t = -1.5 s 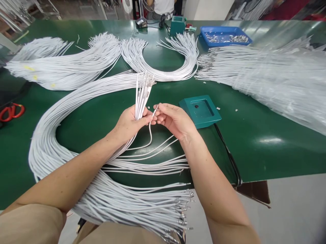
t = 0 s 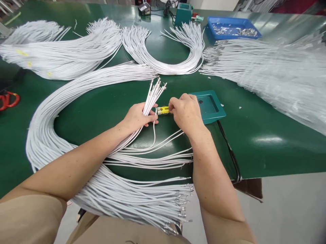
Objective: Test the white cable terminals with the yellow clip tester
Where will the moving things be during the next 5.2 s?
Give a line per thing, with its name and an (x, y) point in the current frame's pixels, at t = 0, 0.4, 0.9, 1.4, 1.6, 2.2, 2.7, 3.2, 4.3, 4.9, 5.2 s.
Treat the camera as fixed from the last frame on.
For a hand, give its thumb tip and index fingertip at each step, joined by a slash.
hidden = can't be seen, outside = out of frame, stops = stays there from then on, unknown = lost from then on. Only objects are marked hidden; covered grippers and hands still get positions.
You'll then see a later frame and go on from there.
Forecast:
bunch of white cables: (149, 105) (150, 106) (142, 101) (141, 99) (147, 103) (142, 99) (143, 100) (148, 105) (144, 102) (149, 105) (149, 105)
single white cable: hidden hidden hidden (154, 92) (160, 106) (152, 122) (153, 123) (155, 128) (152, 128) (154, 130) (154, 130)
left hand: (159, 118)/(158, 107) (159, 120)/(158, 109) (155, 114)/(153, 101) (154, 105)/(152, 101) (159, 116)/(154, 109) (157, 110)/(150, 108) (159, 110)/(151, 109) (161, 116)/(157, 112) (157, 113)/(157, 102) (157, 117)/(157, 108) (159, 118)/(157, 110)
right hand: (176, 107)/(171, 110) (174, 107)/(170, 109) (146, 123)/(144, 127) (141, 150)/(149, 156) (165, 94)/(166, 101) (169, 89)/(162, 97) (158, 99)/(158, 103) (162, 93)/(158, 108) (167, 106)/(165, 102) (176, 106)/(170, 110) (175, 103)/(170, 101)

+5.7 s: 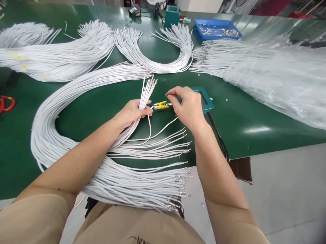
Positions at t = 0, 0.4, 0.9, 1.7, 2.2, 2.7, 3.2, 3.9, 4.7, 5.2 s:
bunch of white cables: (144, 100) (145, 102) (143, 99) (143, 99) (144, 100) (146, 102) (140, 100) (140, 101) (145, 105) (139, 92)
yellow test clip: (161, 106) (160, 105) (160, 105) (159, 106) (159, 106) (160, 106) (159, 107) (162, 117) (162, 117) (162, 105)
teal tester box: (202, 100) (202, 100) (202, 100) (202, 100) (202, 100) (202, 100) (202, 100) (202, 100) (202, 100) (188, 104)
single white cable: hidden hidden hidden hidden hidden hidden hidden hidden (166, 104) (157, 90)
left hand: (154, 111)/(152, 103) (155, 113)/(153, 107) (153, 110)/(152, 101) (153, 109)/(153, 98) (153, 111)/(153, 101) (154, 113)/(154, 104) (152, 111)/(151, 100) (152, 111)/(152, 103) (156, 117)/(152, 113) (156, 101)/(147, 103)
right hand: (171, 94)/(166, 95) (167, 104)/(162, 101) (169, 103)/(164, 103) (159, 100)/(156, 100) (168, 105)/(164, 104) (169, 102)/(164, 105) (163, 111)/(161, 111) (145, 151)/(149, 149) (171, 154)/(167, 156) (192, 118)/(182, 90)

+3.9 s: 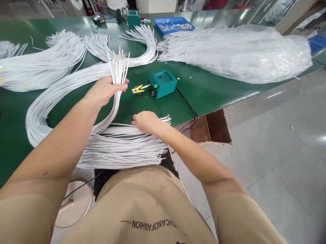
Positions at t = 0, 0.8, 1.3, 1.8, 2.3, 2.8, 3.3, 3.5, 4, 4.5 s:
bunch of white cables: (118, 80) (123, 83) (117, 75) (112, 76) (112, 81) (109, 80) stops
yellow test clip: (138, 89) (138, 89) (140, 87) (138, 87) (125, 85) (125, 85) (125, 85) hidden hidden hidden
teal tester box: (162, 83) (162, 83) (159, 81) (157, 81) (151, 77) stops
single white cable: hidden (139, 79) (130, 71) (123, 72) (122, 79) (122, 94) stops
left hand: (130, 86)/(129, 81) (135, 91)/(130, 89) (131, 79)/(125, 83) (127, 80)/(122, 83) (125, 83)/(122, 87) (122, 83)/(117, 86) (123, 85)/(118, 87) (121, 83)/(116, 86) (120, 84)/(113, 85) (120, 85)/(113, 85)
right hand: (133, 121)/(137, 122) (153, 118)/(151, 120) (165, 91)/(152, 71) (164, 89)/(150, 71) (116, 67)/(122, 72) (123, 54)/(125, 66) (116, 72)/(118, 77) (117, 74)/(118, 78) (118, 74)/(118, 79) (117, 71)/(118, 78)

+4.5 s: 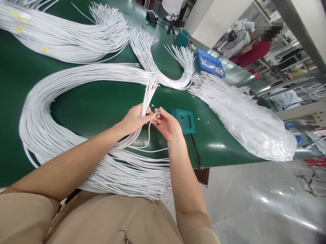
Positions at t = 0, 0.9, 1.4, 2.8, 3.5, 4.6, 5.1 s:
left hand: (153, 117)/(147, 115) (151, 117)/(151, 108) (153, 118)/(153, 109) (149, 119)/(150, 113) stops
right hand: (160, 106)/(156, 111) (160, 116)/(159, 114) (152, 114)/(150, 114) (161, 116)/(158, 115) (138, 151)/(135, 152) (156, 105)/(154, 107) (160, 99)/(152, 107)

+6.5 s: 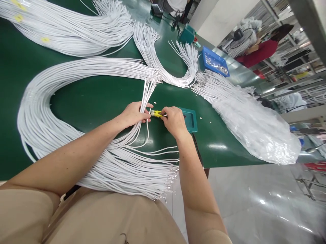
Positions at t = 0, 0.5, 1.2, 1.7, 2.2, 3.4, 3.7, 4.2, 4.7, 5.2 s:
single white cable: hidden hidden hidden hidden hidden (154, 128) (150, 128) (149, 130) stops
left hand: (152, 117)/(153, 107) (152, 118)/(154, 108) (153, 118)/(152, 109) (150, 118)/(151, 110) (147, 116)/(149, 110) (156, 117)/(154, 116) (160, 119)/(154, 117) (158, 122)/(152, 116) (159, 120)/(153, 116) (157, 119)/(152, 116)
right hand: (164, 116)/(160, 115) (151, 107)/(153, 109) (160, 115)/(158, 114) (166, 114)/(161, 116) (155, 117)/(151, 118) (152, 127)/(152, 133) (147, 133)/(148, 139) (158, 110)/(157, 113) (161, 103)/(156, 110) (161, 110)/(157, 112)

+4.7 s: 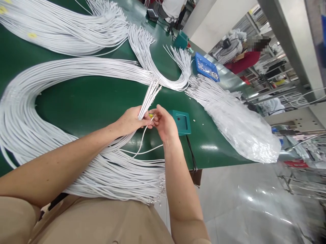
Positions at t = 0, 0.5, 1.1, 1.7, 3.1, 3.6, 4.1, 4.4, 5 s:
bunch of white cables: (143, 110) (142, 110) (143, 109) (139, 108) (142, 107) (142, 105) (139, 104) stops
single white cable: hidden hidden hidden hidden (149, 101) (150, 106) (142, 123) stops
left hand: (154, 122)/(148, 118) (152, 121)/(147, 118) (151, 119)/(152, 113) (145, 120)/(145, 112) (151, 117)/(151, 113) (151, 115)/(149, 112) (150, 115)/(143, 111) stops
right hand: (156, 105)/(151, 112) (156, 112)/(152, 114) (155, 116)/(151, 116) (159, 117)/(156, 117) (133, 146)/(137, 154) (150, 108)/(151, 112) (164, 98)/(159, 103) (159, 99)/(155, 105) (155, 106)/(151, 106)

